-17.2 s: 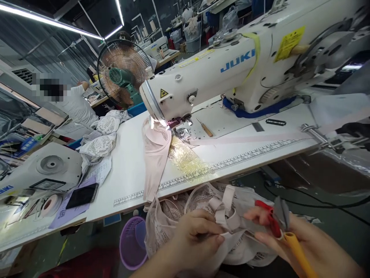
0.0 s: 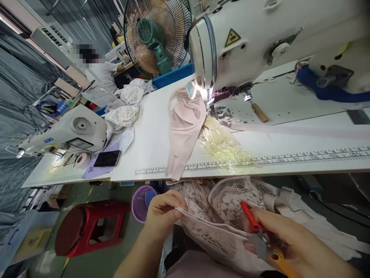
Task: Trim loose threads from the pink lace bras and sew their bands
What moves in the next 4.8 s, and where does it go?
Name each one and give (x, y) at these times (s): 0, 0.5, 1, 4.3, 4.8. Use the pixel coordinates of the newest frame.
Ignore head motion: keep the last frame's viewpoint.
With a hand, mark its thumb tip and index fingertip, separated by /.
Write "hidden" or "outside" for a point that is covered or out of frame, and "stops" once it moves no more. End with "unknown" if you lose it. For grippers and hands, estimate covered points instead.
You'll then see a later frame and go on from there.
scissors with red and orange handles: (264, 242) (272, 142) (264, 135) stops
pink lace bra: (220, 241) (231, 253) (221, 248) (215, 249) (214, 246)
left hand: (182, 214)/(182, 212) (184, 227)/(186, 225) (183, 228)/(185, 229) outside unknown
right hand: (245, 231)/(257, 242) (272, 146)/(300, 145) (227, 244)/(220, 250) unknown

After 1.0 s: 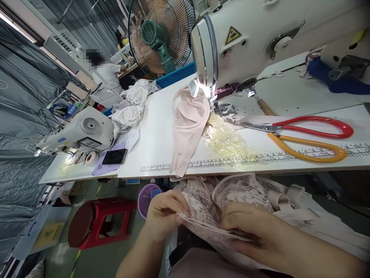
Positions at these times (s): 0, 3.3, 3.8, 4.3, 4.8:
pink lace bra: (223, 239) (218, 243) (217, 239) (215, 235) (234, 238)
left hand: (185, 219)/(187, 220) outside/(174, 270) unknown

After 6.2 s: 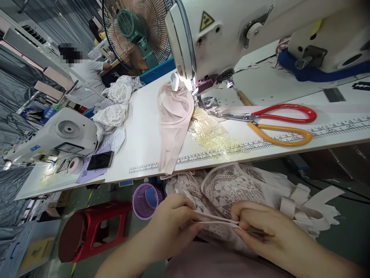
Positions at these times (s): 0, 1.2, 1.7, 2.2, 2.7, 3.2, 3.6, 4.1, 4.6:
pink lace bra: (219, 229) (200, 228) (201, 230) (211, 240) (214, 233) (219, 217) (220, 214) (253, 219) (260, 220)
left hand: (202, 223)/(202, 224) (194, 218)/(185, 218) (199, 222)/(196, 190) (170, 221)/(174, 226) (154, 210)/(157, 215) (157, 192)/(157, 196) (161, 182)/(161, 182) (256, 203)/(254, 203) (259, 203)/(258, 209)

